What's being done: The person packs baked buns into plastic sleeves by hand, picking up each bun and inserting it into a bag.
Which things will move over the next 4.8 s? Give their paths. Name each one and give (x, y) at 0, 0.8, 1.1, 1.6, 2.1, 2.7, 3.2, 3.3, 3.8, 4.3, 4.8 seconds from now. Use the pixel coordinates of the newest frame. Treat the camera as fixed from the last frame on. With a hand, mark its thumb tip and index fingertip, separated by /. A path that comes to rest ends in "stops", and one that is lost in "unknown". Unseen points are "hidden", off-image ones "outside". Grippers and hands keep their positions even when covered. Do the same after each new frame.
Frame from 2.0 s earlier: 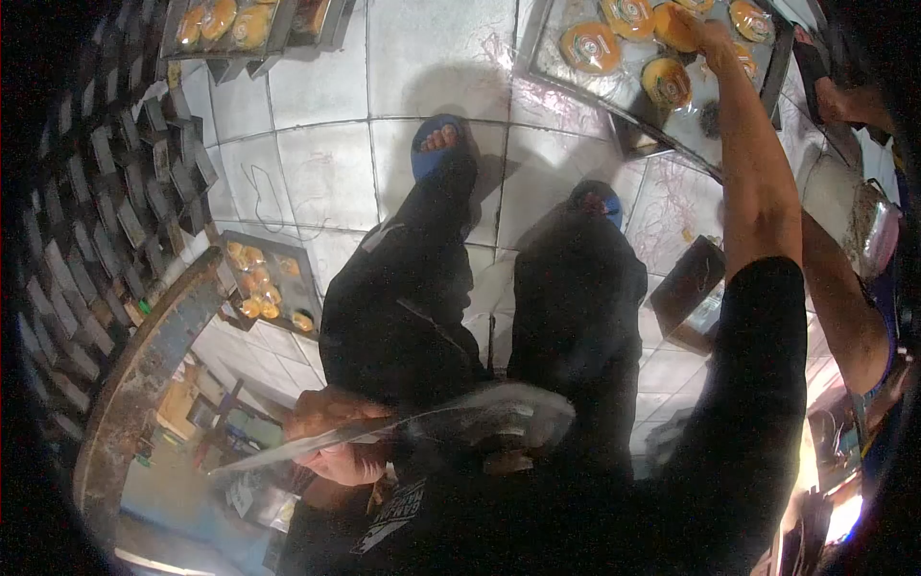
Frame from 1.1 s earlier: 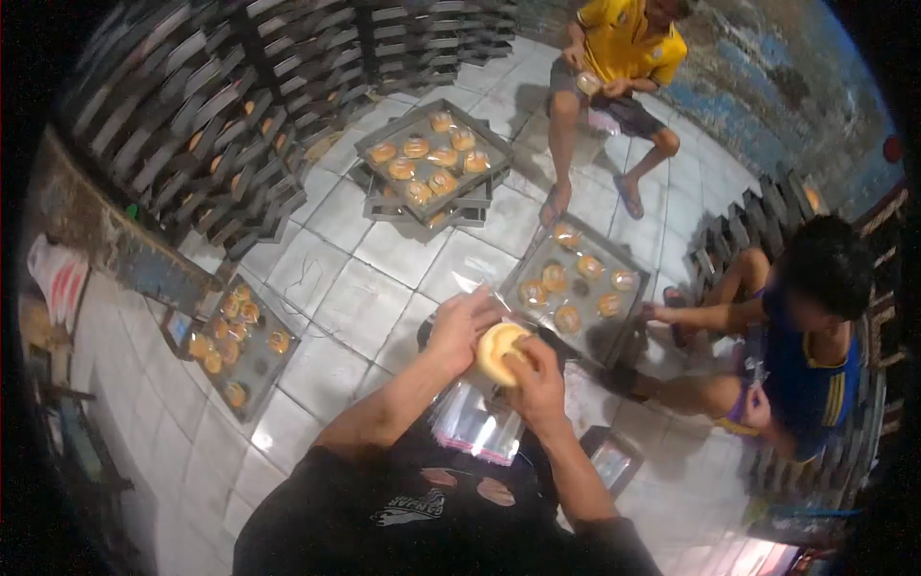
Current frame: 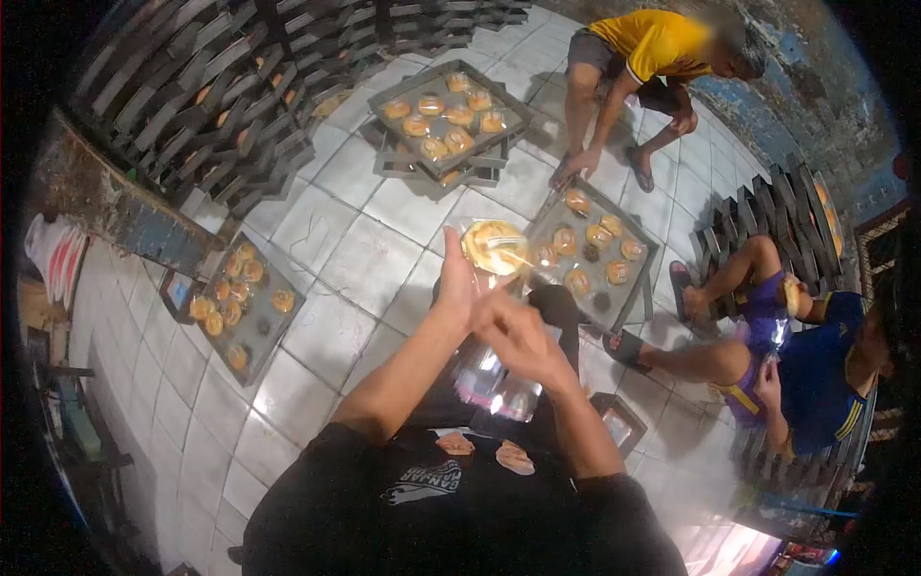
round golden bun: (494, 246) (474, 254) (464, 260) (478, 258) (483, 295) (491, 276) (593, 216) (569, 98) (456, 115) stops
clear printed plastic sleeve: (494, 252) (476, 260) (467, 265) (478, 263) (483, 295) (491, 276) (593, 216) (569, 102) (456, 115) stops
clear printed plastic sleeve: hidden hidden hidden hidden hidden hidden hidden hidden hidden (503, 368) (501, 225)
stack of clear plastic sleeves: (498, 377) (498, 377) (498, 377) (498, 377) (498, 377) (498, 377) (498, 377) (512, 363) (521, 349) (486, 396) (489, 376)
left hand: (450, 226)/(502, 227) (432, 237)/(472, 231) (420, 242)/(460, 233) (434, 237)/(474, 230) (448, 249)/(467, 242) (448, 274)/(454, 286) (479, 292)/(473, 290) (499, 324)/(482, 310) (482, 346)/(485, 344) (477, 386)/(493, 374) (497, 247)/(502, 260)
right hand: (476, 349)/(477, 340) (471, 335)/(483, 331) (489, 321)/(497, 319) (469, 328)/(476, 324) (516, 296)/(518, 282) (533, 289)/(533, 312) (564, 227)/(603, 188) (573, 145)/(617, 105) (573, 342)/(579, 310) (533, 391)/(551, 359) (584, 390)/(589, 378)

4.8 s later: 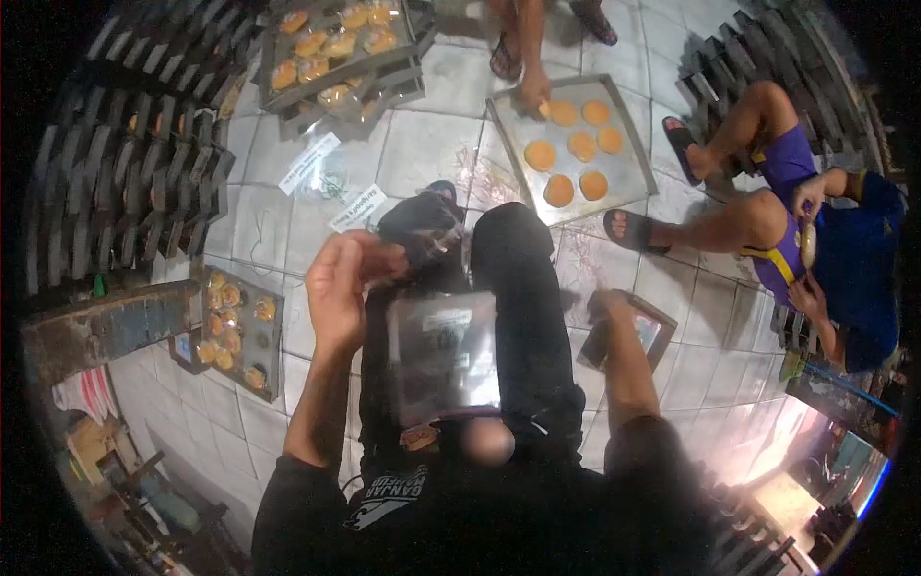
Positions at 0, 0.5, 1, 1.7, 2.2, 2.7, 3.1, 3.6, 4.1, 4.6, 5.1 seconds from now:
round golden bun: (558, 190) (557, 188) (557, 191) (486, 244) (413, 219) (409, 170) (404, 177) (456, 215) (439, 201) (534, 205) (558, 191)
clear printed plastic sleeve: (353, 202) (255, 277) (330, 237) (459, 158) (409, 171) (433, 155) (421, 168) (467, 201) (446, 196) (528, 199) (558, 191)
left hand: (356, 238)/(376, 246) (382, 206)/(383, 215) (386, 195)/(393, 199) (390, 217)/(416, 211) (339, 279)/(366, 249) (319, 242)/(364, 204) (288, 219)/(344, 185) (337, 250)/(370, 245) (316, 285)/(329, 290) (399, 292)/(395, 257) (433, 376)/(446, 364)
right hand: (593, 301)/(596, 285) (554, 182)/(563, 176) (555, 187)/(568, 185) (462, 317)/(452, 320) (393, 324)/(357, 296) (390, 267)/(364, 240) (386, 491)/(393, 482) (409, 243)/(414, 231) (429, 262)/(441, 289) (508, 266)/(537, 226) (499, 399)/(501, 377)

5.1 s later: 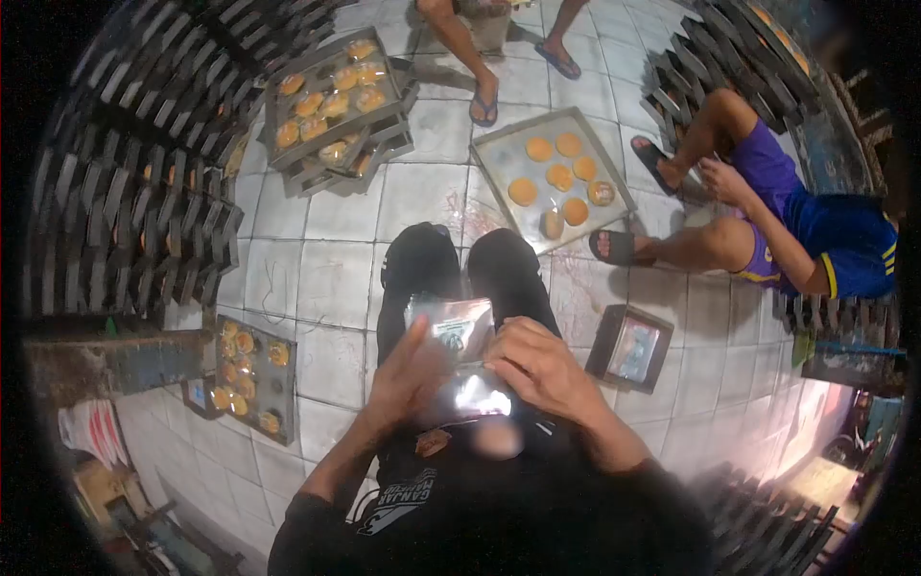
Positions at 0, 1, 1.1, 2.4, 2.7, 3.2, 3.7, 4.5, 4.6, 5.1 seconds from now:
round golden bun: (574, 212) (574, 212) (574, 212) (450, 290) (441, 267) (406, 281) (400, 228) (386, 233) (380, 248) (445, 272)
clear printed plastic sleeve: (453, 331) (327, 256) (338, 261) (441, 214) (435, 229) (416, 232) (427, 216) (398, 231) (393, 248) (448, 259)
left hand: (437, 368)/(446, 352) (369, 229)/(381, 239) (382, 227)/(392, 235) (400, 218)/(406, 220) (390, 252)/(422, 247) (350, 275)/(379, 260) (356, 257)/(366, 230) (310, 255)/(344, 227) (303, 269)/(336, 242) (348, 265)/(370, 267)
right hand: (493, 372)/(492, 350) (546, 244)/(551, 234) (559, 231)/(559, 234) (456, 317)/(438, 293) (436, 306)/(415, 283) (393, 337)/(364, 312) (398, 295)/(374, 264) (412, 410)/(423, 400) (412, 360)/(411, 341) (406, 267)/(414, 262)

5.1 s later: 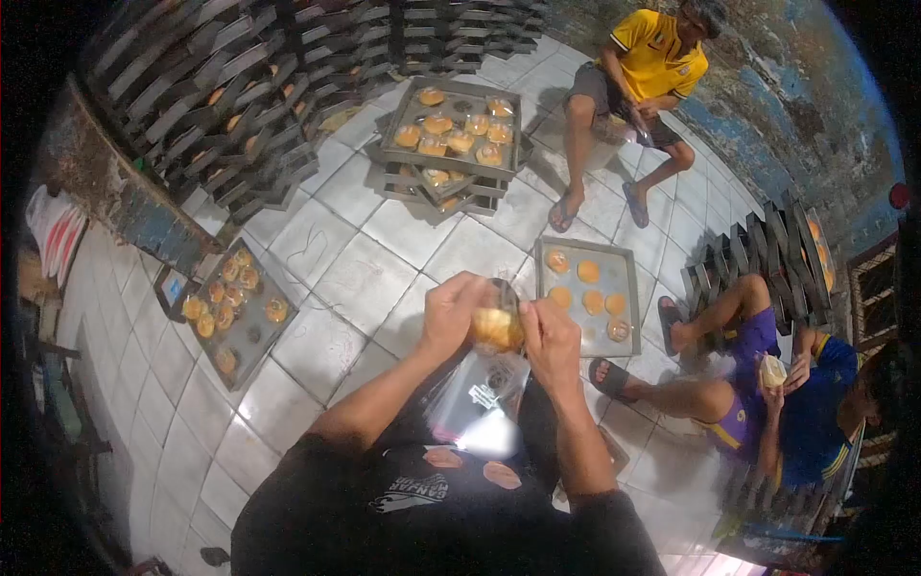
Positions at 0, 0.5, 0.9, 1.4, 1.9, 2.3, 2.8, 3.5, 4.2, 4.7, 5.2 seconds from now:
round golden bun: (497, 328) (478, 327) (583, 329) (597, 325) stops
round golden bun: (560, 297) (560, 297) (560, 297) (560, 297) (560, 297) (557, 299) (573, 277) (515, 325) (495, 281) (487, 269) (469, 330)
clear printed plastic sleeve: (497, 320) (477, 328) (582, 329) (597, 325) stops
clear printed plastic sleeve: hidden hidden hidden (437, 382) (346, 314) (297, 295) (382, 298) (508, 278) (495, 273) (488, 273) (472, 328)
left hand: (482, 281)/(492, 292) (449, 312)/(456, 322) (499, 345)/(505, 315) (486, 399)/(496, 376) (490, 281)/(488, 284) (451, 260)/(440, 262) (492, 258)/(493, 270) (508, 295)/(529, 304) (457, 257)/(493, 256) (430, 253)/(485, 251) (450, 287)/(477, 294)
right hand: (528, 306)/(529, 307) (501, 354)/(499, 362) (593, 344)/(615, 331) (560, 409)/(561, 396) (571, 334)/(572, 335) (561, 292)/(567, 302) (580, 274)/(584, 270) (517, 356)/(520, 330) (494, 337)/(496, 311) (473, 346)/(475, 340) (489, 351)/(498, 332)

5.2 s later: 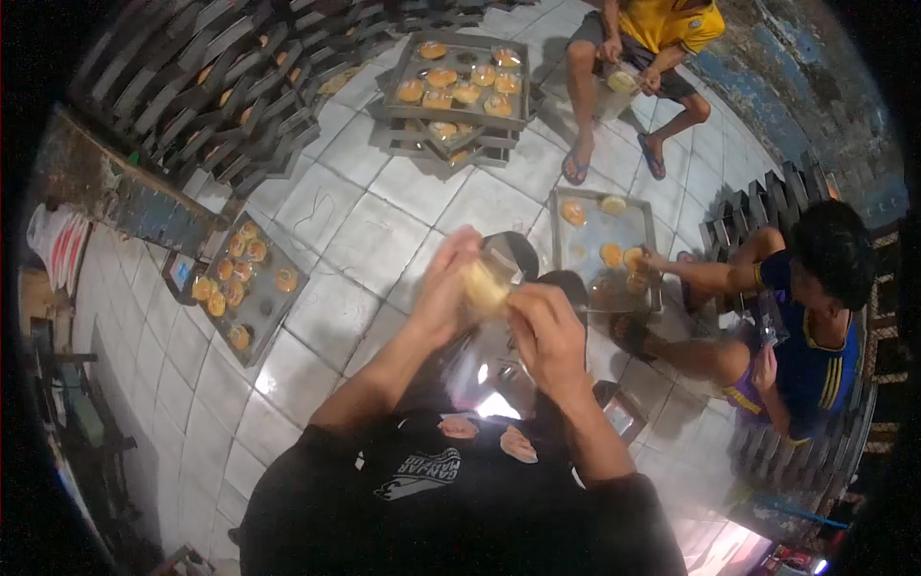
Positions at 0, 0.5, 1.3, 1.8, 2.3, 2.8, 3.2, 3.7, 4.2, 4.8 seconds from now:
round golden bun: (485, 287) (508, 295) (584, 258) (579, 252) stops
round golden bun: (612, 255) (612, 255) (612, 255) (612, 255) (612, 255) (611, 251) (610, 225) (606, 278) (510, 271) (519, 247)
clear printed plastic sleeve: (488, 284) (508, 276) (583, 258) (579, 252) stops
clear printed plastic sleeve: hidden hidden hidden (518, 336) (502, 218) (572, 178) (534, 181) (510, 212) (509, 213) (512, 236)
left hand: (463, 243)/(493, 249) (476, 228)/(481, 240) (513, 277)/(511, 252) (518, 357)/(523, 341) (509, 235)/(511, 250) (494, 219)/(485, 224) (504, 216)/(497, 222) (513, 212)/(517, 215) (500, 230)/(531, 238) (520, 230)/(516, 212)
right hand: (508, 312)/(517, 291) (550, 243)/(553, 254) (597, 274)/(625, 261) (571, 371)/(576, 346) (604, 311)/(602, 313) (613, 253)/(611, 255) (620, 229)/(616, 226) (609, 296)/(624, 272) (516, 322)/(518, 284) (526, 289)/(534, 270)

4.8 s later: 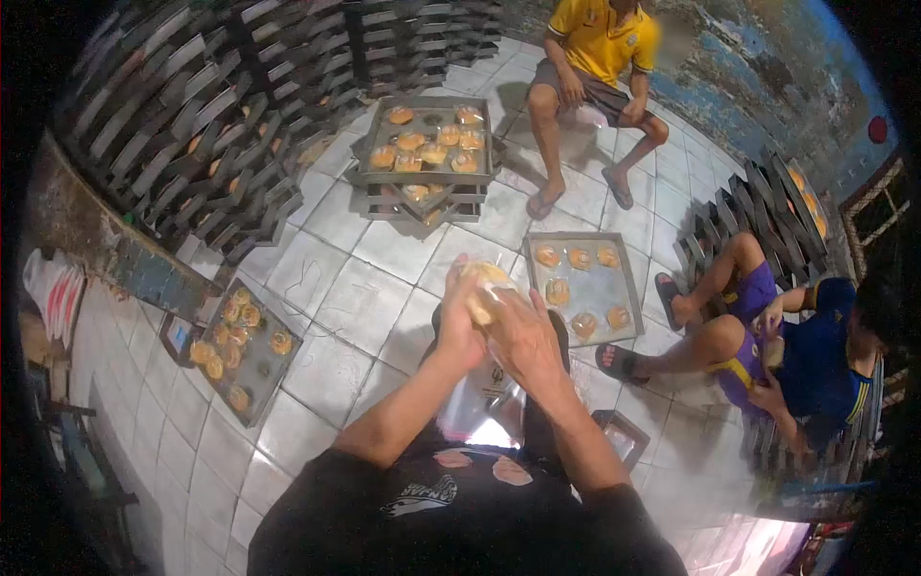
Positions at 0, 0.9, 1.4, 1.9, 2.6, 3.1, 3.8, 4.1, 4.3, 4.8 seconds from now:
round golden bun: (485, 289) (472, 308) (489, 329) (479, 338) (478, 354) (481, 332) (593, 287) stops
clear printed plastic sleeve: (482, 282) (474, 310) (491, 316) (479, 335) (480, 344) (481, 333) (593, 287) stops
stack of clear plastic sleeves: (482, 410) (482, 410) (482, 410) (482, 410) (482, 410) (482, 410) (485, 397) (502, 396) (495, 402) (484, 405)
left hand: (481, 273)/(479, 259) (448, 283)/(465, 277) (461, 267)/(471, 280) (441, 314)/(447, 328) (455, 269)/(462, 289) (445, 323)/(454, 327) (484, 367)/(474, 357) (488, 363)/(498, 361) (491, 382)/(497, 378) (484, 391)/(482, 387)
right hand: (492, 324)/(496, 306) (493, 329)/(493, 314) (525, 275)/(525, 295) (514, 328)/(516, 348) (542, 295)/(536, 319) (514, 346)/(504, 355) (565, 371)/(578, 359) (573, 372)/(569, 347) (530, 375)/(540, 357) (522, 380)/(537, 357)

